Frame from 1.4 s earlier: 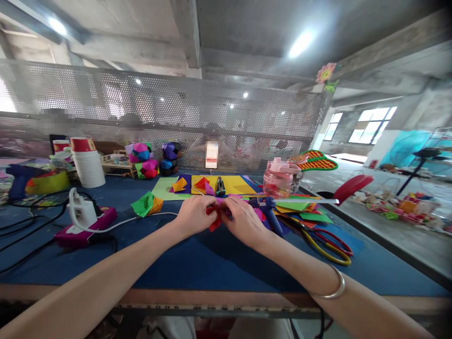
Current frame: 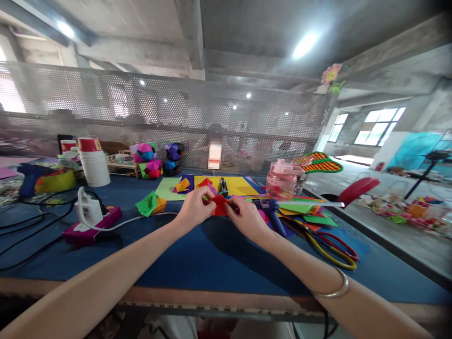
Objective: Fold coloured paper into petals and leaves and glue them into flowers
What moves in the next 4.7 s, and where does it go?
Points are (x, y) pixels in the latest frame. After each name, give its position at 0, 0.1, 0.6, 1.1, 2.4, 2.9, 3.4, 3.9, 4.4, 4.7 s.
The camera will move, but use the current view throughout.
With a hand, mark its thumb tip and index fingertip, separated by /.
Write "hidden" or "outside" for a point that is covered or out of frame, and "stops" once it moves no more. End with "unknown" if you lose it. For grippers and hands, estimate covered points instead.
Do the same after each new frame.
red folded paper petal: (219, 206) (219, 206) (219, 203) (222, 211) (221, 215) (217, 210) stops
blue hot glue gun: (271, 209) (271, 209) (271, 209) (271, 209) (271, 209) (271, 209) (270, 208) (269, 177) (246, 210) (245, 211)
left hand: (211, 203)/(213, 202) (211, 203)/(213, 203) (211, 202)/(212, 203) (222, 205)/(224, 202) (218, 209)/(225, 206) (214, 206)/(215, 210) stops
right hand: (226, 206)/(226, 210) (226, 205)/(226, 209) (221, 208)/(223, 205) (228, 211)/(225, 210) (228, 201)/(225, 207) (255, 222)/(250, 219) (261, 215)/(275, 224) (257, 185)/(257, 191) (240, 216)/(238, 206) (240, 217)/(238, 213)

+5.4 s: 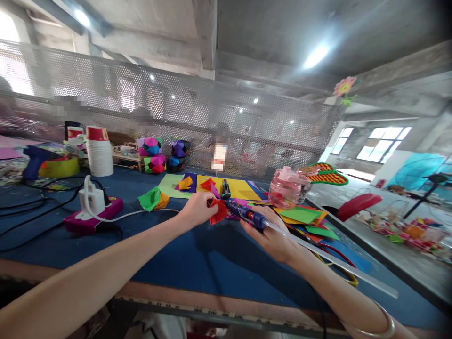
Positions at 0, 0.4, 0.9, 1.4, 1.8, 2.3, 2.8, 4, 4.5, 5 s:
red folded paper petal: (218, 212) (217, 212) (218, 206) (217, 207) (218, 207) (219, 212) (222, 218) (221, 226) stops
blue hot glue gun: (249, 216) (250, 216) (251, 214) (270, 206) (270, 208) (273, 210) stops
left hand: (215, 207)/(216, 211) (215, 205)/(215, 210) (214, 201)/(211, 207) (214, 201)/(210, 206) (215, 203)/(211, 207) (218, 206)/(216, 211) (223, 213)/(224, 215) (219, 221)/(224, 223) (220, 222)/(226, 223) unknown
right hand: (244, 221)/(242, 216) (245, 221)/(242, 215) (247, 219)/(245, 214) (259, 207)/(265, 219) (262, 213)/(273, 228) (247, 211)/(246, 219) (232, 209)/(231, 213) (230, 217)/(229, 220) stops

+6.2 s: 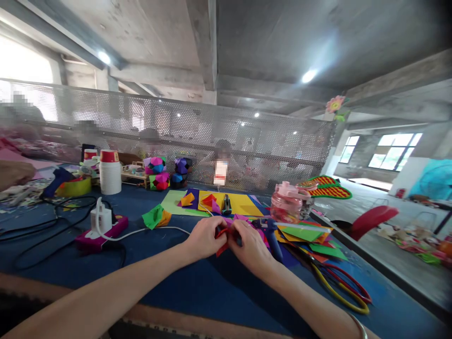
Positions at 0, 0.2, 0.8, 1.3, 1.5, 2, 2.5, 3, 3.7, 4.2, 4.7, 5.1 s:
red folded paper petal: (223, 239) (224, 239) (222, 239) (222, 230) (223, 231) (221, 230) (225, 231) (223, 233) (224, 246) (224, 251) stops
left hand: (223, 235)/(227, 234) (223, 233)/(227, 232) (223, 230)/(226, 229) (225, 225)/(223, 223) (226, 230)/(227, 225) (224, 226)/(224, 226) (222, 223)/(224, 223) (217, 227)/(219, 229) (216, 237)/(220, 238) (218, 239)/(221, 240) stops
right hand: (233, 234)/(232, 237) (232, 233)/(233, 237) (231, 231)/(230, 233) (230, 230)/(232, 235) (233, 231)/(232, 232) (232, 225)/(227, 229) (233, 228)/(231, 231) (232, 232)/(231, 233) (228, 235)/(225, 232) (232, 237)/(229, 241) stops

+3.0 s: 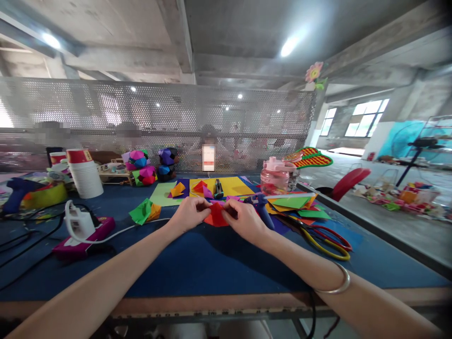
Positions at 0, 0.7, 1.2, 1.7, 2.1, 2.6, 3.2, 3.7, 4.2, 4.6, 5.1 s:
red folded paper petal: (215, 216) (218, 227) (219, 232) (220, 232) (220, 232) (220, 230) (219, 230) (218, 230) (214, 215) (188, 196) (172, 205)
left hand: (209, 211)/(212, 212) (209, 220)/(213, 221) (211, 222)/(214, 223) (213, 222)/(214, 226) (214, 222)/(214, 225) (213, 220)/(215, 224) (213, 221)/(214, 224) (214, 221)/(213, 225) (209, 210)/(212, 212) (180, 192)/(183, 189) (168, 201)/(168, 203)
right hand: (225, 212)/(223, 214) (221, 216)/(218, 213) (225, 218)/(223, 222) (227, 218)/(223, 222) (228, 218)/(223, 222) (228, 216)/(224, 221) (227, 217)/(223, 221) (226, 220)/(223, 225) (217, 215)/(214, 203) (231, 205)/(224, 200) (225, 212)/(224, 216)

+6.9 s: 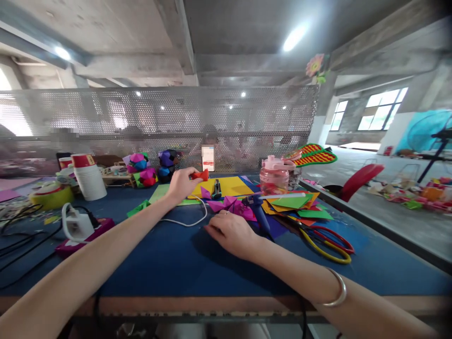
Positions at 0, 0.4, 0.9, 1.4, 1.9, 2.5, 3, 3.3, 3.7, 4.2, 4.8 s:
red folded paper petal: (201, 175) (210, 198) (216, 207) (212, 215) (212, 216) (211, 214) (209, 218) stops
left hand: (200, 178)/(199, 176) (204, 210)/(211, 211) (206, 213)/(217, 202) (208, 213)/(218, 208) (211, 216)/(207, 222) (208, 215)/(208, 218) (207, 211)/(205, 216) (206, 209)/(205, 212) (208, 211)/(206, 214) (209, 208)/(212, 210) (210, 209)/(213, 209)
right hand: (208, 226)/(213, 233) (222, 197)/(210, 211) (217, 206)/(216, 211) (218, 215)/(212, 204) (217, 216)/(216, 215) (216, 214)/(219, 214) (212, 216)/(213, 213) (211, 213)/(211, 217) (214, 215)/(208, 209) (213, 215)/(207, 203) (214, 210)/(211, 208)

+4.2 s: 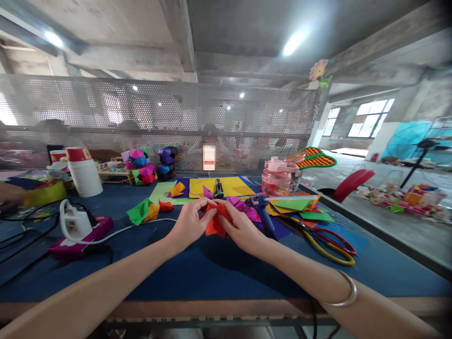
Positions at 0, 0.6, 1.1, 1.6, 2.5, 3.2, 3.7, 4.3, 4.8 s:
left hand: (216, 208)/(219, 210) (217, 209)/(220, 209) (218, 211)/(219, 211) (212, 210)/(215, 212) (213, 216)/(217, 216) (212, 216)/(214, 220) (211, 209)/(214, 210) (217, 215)/(220, 210) (211, 206)/(210, 211)
right hand: (220, 215)/(213, 203) (222, 210)/(219, 208) (224, 213)/(217, 217) (218, 211)/(220, 214) (223, 216)/(226, 222) (223, 219)/(221, 221) (219, 213)/(218, 211) (225, 221)/(225, 220) (220, 213)/(218, 211)

